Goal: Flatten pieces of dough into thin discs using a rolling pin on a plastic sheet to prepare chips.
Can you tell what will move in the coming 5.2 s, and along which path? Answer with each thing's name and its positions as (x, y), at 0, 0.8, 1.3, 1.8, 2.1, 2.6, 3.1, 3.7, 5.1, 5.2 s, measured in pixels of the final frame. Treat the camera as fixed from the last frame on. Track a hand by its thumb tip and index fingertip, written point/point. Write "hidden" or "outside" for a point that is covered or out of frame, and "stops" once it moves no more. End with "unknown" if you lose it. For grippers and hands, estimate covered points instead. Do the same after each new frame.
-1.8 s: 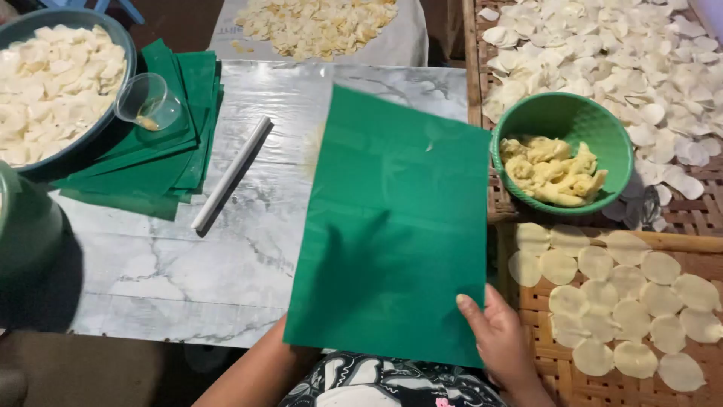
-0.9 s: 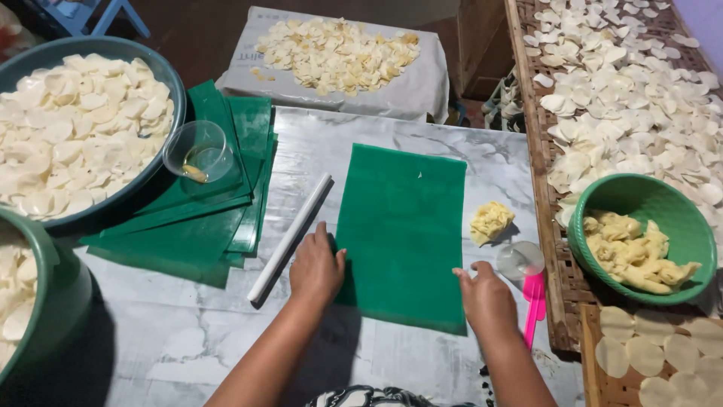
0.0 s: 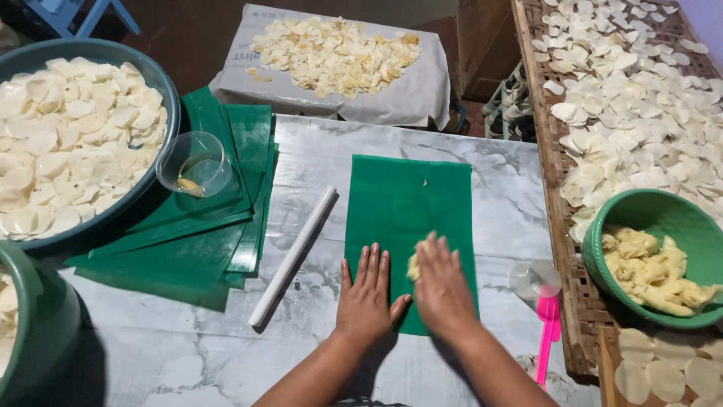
piece of yellow dough: (421, 265) (408, 277) (400, 242) (415, 232) (407, 240) stops
white rolling pin: (293, 257) (293, 257) (293, 257) (294, 263) (310, 258) (416, 222) (413, 234) (409, 233) (403, 219) (404, 220)
left hand: (409, 295)/(385, 253) (397, 295)/(386, 257) (399, 297)/(387, 260) (322, 268)/(300, 239) (303, 263)/(304, 250) (391, 205)/(387, 186) (385, 228)/(379, 200) (384, 209)/(377, 179) (372, 205)/(367, 178) (375, 199)/(366, 172)
right hand: (421, 280)/(418, 245) (397, 290)/(408, 256) (382, 244)/(391, 212) (390, 237)/(427, 220) (430, 232)/(461, 212) (437, 214)/(446, 232) (432, 235)/(444, 229) (435, 223)/(449, 202) (427, 224)/(436, 220) (430, 215)/(440, 229)

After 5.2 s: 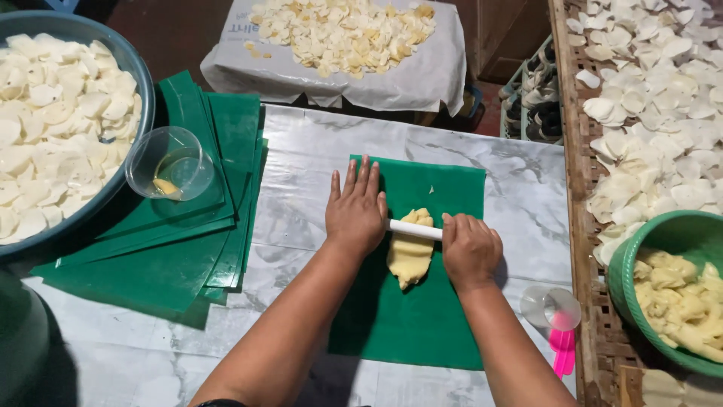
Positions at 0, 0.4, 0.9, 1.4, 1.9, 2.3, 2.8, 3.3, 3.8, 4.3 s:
white rolling pin: (413, 230) (410, 249) (418, 244) (413, 242) (411, 247) (416, 270) (414, 273) (413, 269) (419, 249) (421, 238)
left hand: (384, 196)/(376, 165) (380, 212)/(373, 179) (387, 217)/(385, 181) (384, 217)/(376, 183) (383, 207)/(372, 176) (385, 259)/(379, 225) (385, 269)/(382, 235) (384, 264)/(382, 230) (394, 213)/(386, 183) (392, 212)/(386, 180)
right hand: (445, 216)/(455, 233) (440, 230)/(453, 229) (454, 240)/(460, 245) (438, 235)/(457, 210) (438, 219)/(451, 189) (437, 282)/(454, 255) (432, 289)/(456, 257) (427, 285)/(454, 251) (440, 234)/(464, 220) (452, 229)/(466, 210)

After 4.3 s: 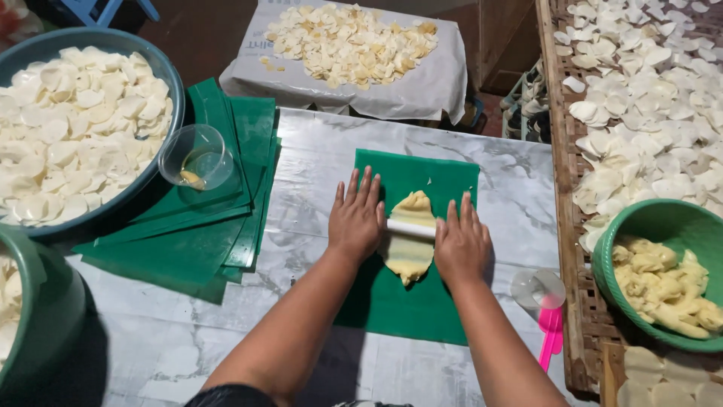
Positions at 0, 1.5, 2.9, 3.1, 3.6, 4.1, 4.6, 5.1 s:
white rolling pin: (410, 228) (410, 228) (408, 255) (405, 242) (406, 233) (406, 251) (403, 274) (406, 244)
left hand: (383, 205)/(378, 177) (381, 191)/(373, 162) (374, 233)/(366, 206) (376, 212)/(363, 187) (373, 196)/(363, 163) (368, 206)/(353, 173) (365, 267)/(354, 235) (371, 200)/(359, 172)
right hand: (439, 221)/(452, 204) (435, 207)/(457, 181) (428, 266)/(442, 233) (429, 232)/(448, 207) (433, 216)/(454, 188) (439, 212)/(464, 190) (432, 287)/(453, 256) (435, 219)/(451, 190)

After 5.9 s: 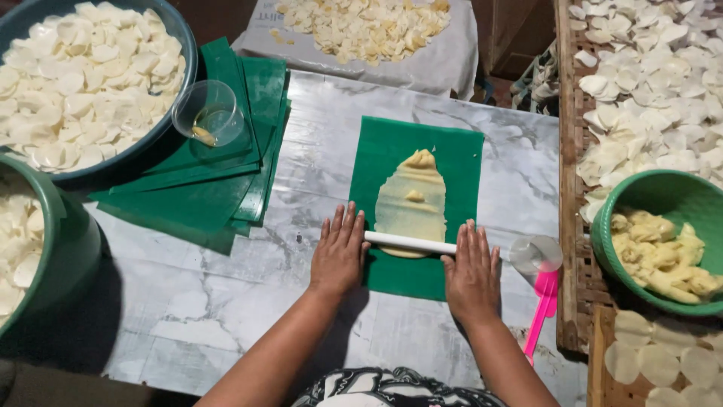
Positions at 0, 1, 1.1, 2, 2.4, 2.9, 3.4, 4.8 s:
white rolling pin: (409, 242) (406, 218) (408, 220) (408, 261) (406, 267) (416, 229) (416, 249) (420, 182)
left hand: (371, 242)/(363, 213) (368, 202)/(365, 170) (368, 209)/(364, 180) (374, 256)/(370, 222) (358, 263)/(368, 246) (383, 196)/(377, 168) (383, 198)/(372, 163) (393, 140)/(381, 116)
right hand: (442, 257)/(461, 228) (439, 223)/(453, 195) (439, 227)/(457, 199) (435, 271)/(447, 240) (448, 284)/(448, 257) (441, 200)/(459, 176) (453, 214)/(468, 193) (446, 143)/(465, 122)

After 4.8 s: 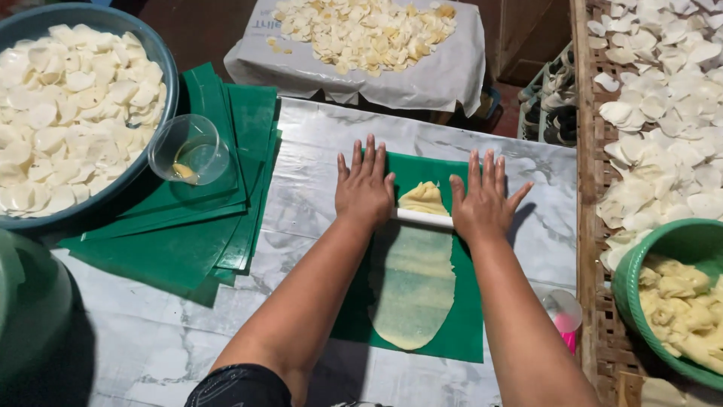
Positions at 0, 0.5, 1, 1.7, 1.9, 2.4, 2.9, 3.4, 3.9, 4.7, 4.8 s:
white rolling pin: (424, 218) (418, 239) (420, 219) (434, 202) (432, 206) (431, 201) (423, 223) (423, 224) (430, 212) (427, 211) (425, 220)
left hand: (395, 174)/(382, 146) (388, 207)/(383, 175) (392, 174)/(382, 145) (402, 181)/(408, 147) (404, 185)/(402, 149) (403, 172)/(394, 145) (393, 217)/(387, 184) (395, 225)/(397, 218) (403, 209)/(406, 188) (405, 181)/(393, 154) (398, 206)/(390, 174)
right hand: (453, 177)/(474, 153) (446, 235)/(464, 204) (448, 193)/(467, 167) (460, 197)/(470, 182) (458, 185)/(481, 169) (458, 177)/(477, 157) (442, 236)/(470, 206) (440, 184)/(439, 178) (462, 209)/(473, 224) (456, 197)/(469, 173) (455, 222)/(468, 195)

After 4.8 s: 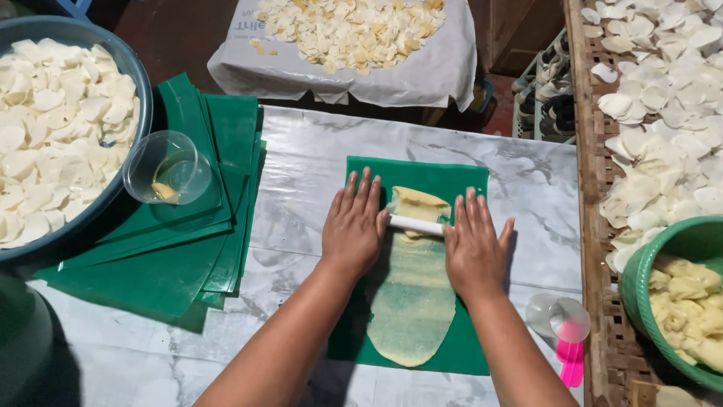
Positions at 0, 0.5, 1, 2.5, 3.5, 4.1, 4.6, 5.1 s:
white rolling pin: (416, 225) (416, 202) (408, 240) (418, 220) (424, 208) (415, 204) (412, 228) (413, 203)
left hand: (387, 211)/(377, 179) (388, 164)/(377, 134) (373, 245)/(366, 212) (389, 192)/(420, 178) (393, 198)/(393, 174) (389, 183)/(378, 158) (380, 228)/(370, 194) (387, 176)/(374, 150)
right hand: (446, 225)/(459, 196) (443, 175)/(462, 149) (429, 263)/(448, 228) (438, 242)/(448, 227) (449, 217)/(456, 189) (438, 187)/(457, 166) (434, 241)/(457, 207) (435, 181)/(457, 157)

